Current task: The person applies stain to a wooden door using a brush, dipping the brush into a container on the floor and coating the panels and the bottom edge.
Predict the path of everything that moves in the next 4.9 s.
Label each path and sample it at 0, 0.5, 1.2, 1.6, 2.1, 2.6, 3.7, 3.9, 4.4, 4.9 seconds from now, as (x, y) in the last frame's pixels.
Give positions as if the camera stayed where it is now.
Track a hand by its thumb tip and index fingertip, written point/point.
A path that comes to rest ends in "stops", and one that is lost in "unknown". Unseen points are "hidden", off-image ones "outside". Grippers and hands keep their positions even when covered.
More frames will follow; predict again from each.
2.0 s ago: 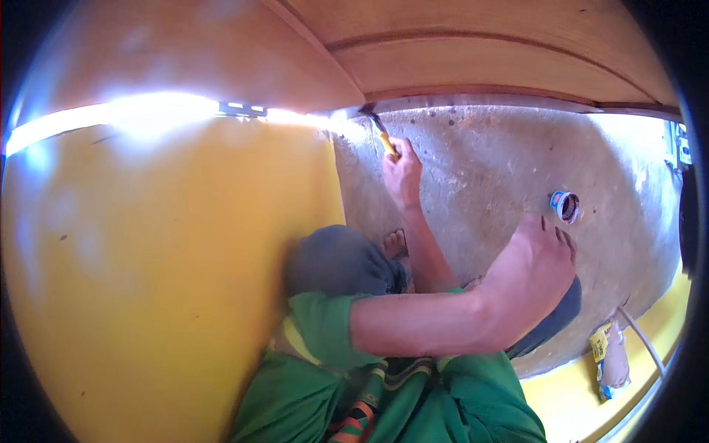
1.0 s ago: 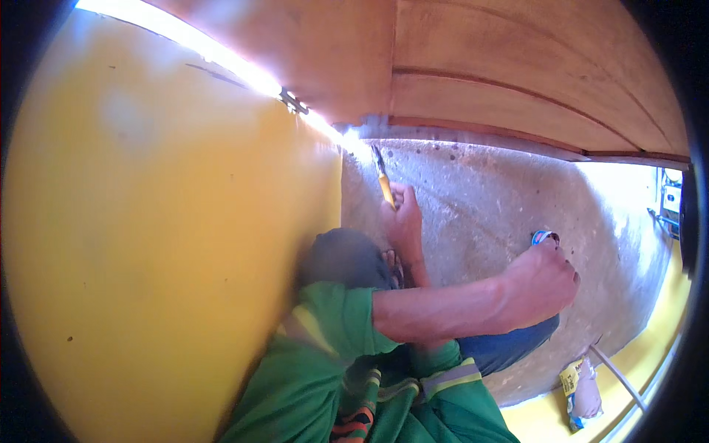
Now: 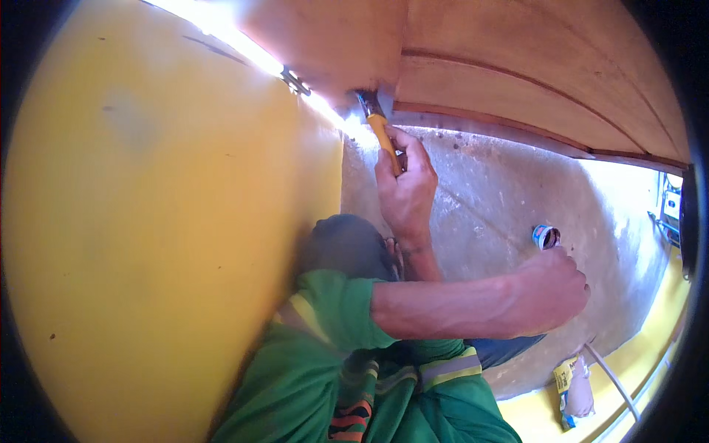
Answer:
paintbrush with yellow handle: (378, 124) (375, 155) (354, 144) (362, 138) (357, 121) (367, 149) (343, 103) (343, 113) (345, 106) (370, 129)
left hand: (555, 305)/(554, 298) (555, 315)/(560, 306) (556, 313)/(559, 304) (555, 313)/(558, 303) (550, 322)/(555, 311) (555, 309)/(557, 298) (553, 328)/(556, 318) (554, 347)/(561, 336) (552, 373)/(556, 350) (553, 365)/(558, 340)
right hand: (386, 155)/(393, 133) (380, 172)/(383, 163) (365, 160)/(367, 147) (370, 165)/(375, 146) (375, 156)/(380, 132) (374, 168)/(378, 155) (365, 144)/(370, 119) (363, 151)/(369, 124) (370, 155)/(376, 128) (382, 161)/(386, 146)

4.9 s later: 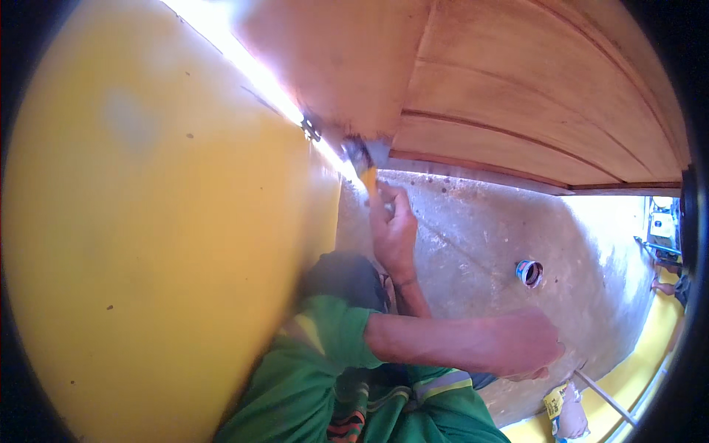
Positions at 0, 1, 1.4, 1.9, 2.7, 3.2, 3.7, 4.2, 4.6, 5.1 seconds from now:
paintbrush with yellow handle: (368, 174) (378, 166) (389, 205) (396, 201) (542, 279) (532, 278) (523, 295) (543, 244) (498, 193) (547, 196)
left hand: (535, 378)/(537, 355) (539, 376)/(538, 356) (533, 375)/(536, 354) (528, 370)/(533, 349) (517, 351)/(530, 343) (507, 317)/(523, 305) (507, 262)/(512, 250) (487, 250)/(499, 231) (489, 256)/(499, 236) (483, 254)/(492, 234)
right hand: (377, 202)/(381, 189) (388, 201)/(387, 185) (389, 223)/(393, 212) (399, 215)/(402, 200) (548, 286)/(550, 286) (534, 286)/(535, 285) (522, 306)/(523, 302) (542, 262)/(540, 252) (504, 210)/(504, 201) (544, 210)/(542, 205)

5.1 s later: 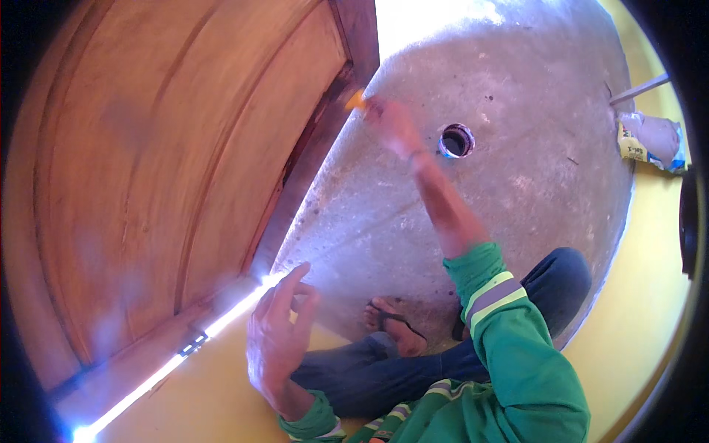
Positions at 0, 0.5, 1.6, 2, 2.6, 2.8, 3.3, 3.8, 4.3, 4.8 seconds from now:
paintbrush with yellow handle: (356, 101) (338, 124) (369, 83) (367, 82) (359, 46) (367, 88) (374, 80) (363, 86) (362, 85) (359, 67)
left hand: (314, 295)/(304, 270) (313, 300)/(301, 272) (315, 304)/(305, 272) (318, 303)/(305, 272) (306, 300)/(291, 267) stops
right hand: (370, 112)/(366, 109) (357, 130)/(354, 127) (379, 100)/(378, 88) (375, 104)/(376, 89) (370, 75)/(373, 56) (374, 102)/(375, 88) (379, 94)/(380, 82) (379, 102)/(375, 88) (377, 97)/(374, 86) (374, 88)/(370, 76)

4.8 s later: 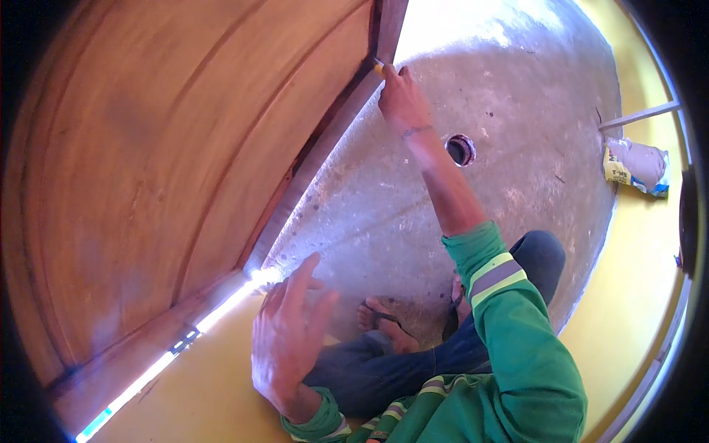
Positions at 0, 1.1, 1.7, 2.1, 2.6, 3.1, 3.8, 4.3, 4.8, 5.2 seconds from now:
paintbrush with yellow handle: (380, 69) (316, 170) (266, 254) (325, 161) (292, 202) (288, 217) (255, 270) (261, 261) (243, 273) (258, 265)
left hand: (331, 295)/(312, 262) (331, 295)/(308, 261) (212, 296)/(208, 277) (201, 300)/(198, 278) (202, 302)/(198, 281) (236, 294)/(226, 277) (143, 341)/(174, 302) (151, 334)/(189, 301) (151, 333)/(189, 302) (152, 332)/(195, 305)
right hand: (392, 90)/(389, 78) (340, 190)/(330, 174) (292, 267)/(277, 255) (335, 189)/(323, 173) (310, 215)/(303, 201) (302, 228)/(298, 220) (275, 284)/(272, 273) (277, 254)/(274, 250) (266, 275)/(258, 269) (277, 265)/(270, 257)

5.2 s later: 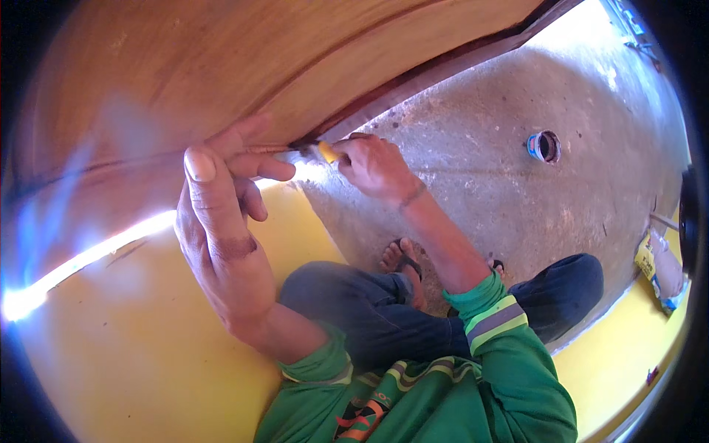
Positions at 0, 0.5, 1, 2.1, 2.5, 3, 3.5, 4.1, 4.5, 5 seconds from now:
paintbrush with yellow handle: (325, 151) (342, 137) (330, 160) (427, 95) (442, 101) (428, 90) (461, 70) (424, 90) (391, 112) (329, 189)
left hand: (189, 145)/(266, 142) (201, 140)/(265, 130) (200, 144)/(266, 136) (219, 168)/(256, 156) (244, 159)/(273, 153) (235, 150)/(284, 146) (268, 153)/(306, 142) (249, 154)/(297, 141) (141, 217)/(243, 148) (100, 304)/(182, 175)
right hand: (347, 158)/(341, 148) (361, 142)/(361, 139) (352, 171)/(351, 162) (419, 116)/(419, 106) (431, 124)/(438, 112) (439, 110)/(441, 100) (480, 91)/(481, 85) (444, 109)/(444, 97) (406, 139)/(405, 119) (357, 194)/(342, 177)

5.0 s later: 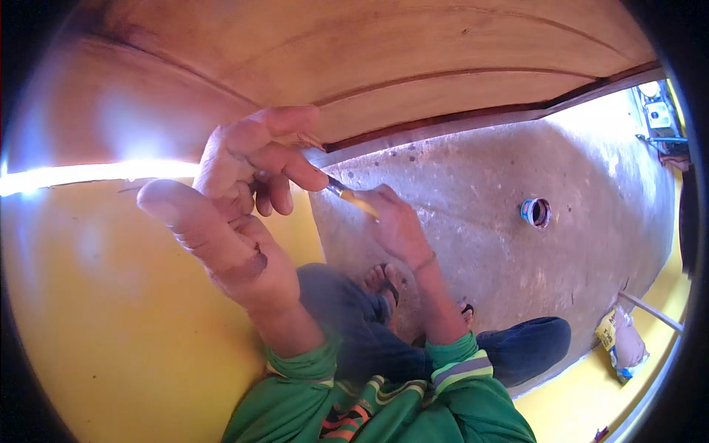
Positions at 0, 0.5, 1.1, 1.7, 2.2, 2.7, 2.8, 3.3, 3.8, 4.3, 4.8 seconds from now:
paintbrush with yellow handle: (349, 196) (366, 163) (354, 142) (324, 141) (355, 169) (345, 165) (365, 174) (352, 162) (313, 180) (326, 193) (345, 174)
left hand: (135, 210)/(283, 120) (112, 252)/(245, 133) (101, 331)/(176, 269) (98, 314)/(178, 236) (100, 324)/(186, 248) (94, 312)/(179, 229) (98, 313)/(183, 226) (99, 323)/(177, 231) (98, 325)/(166, 238) (101, 324)/(172, 237) (98, 326)/(173, 239)
right hand: (373, 208)/(364, 189) (389, 174)/(380, 158) (381, 171)/(373, 146) (368, 167)/(355, 146) (370, 188)/(367, 173) (372, 184)/(365, 166) (383, 188)/(376, 171) (385, 196)/(372, 168) (336, 222)/(322, 186) (339, 221)/(332, 191) (356, 202)/(354, 179)

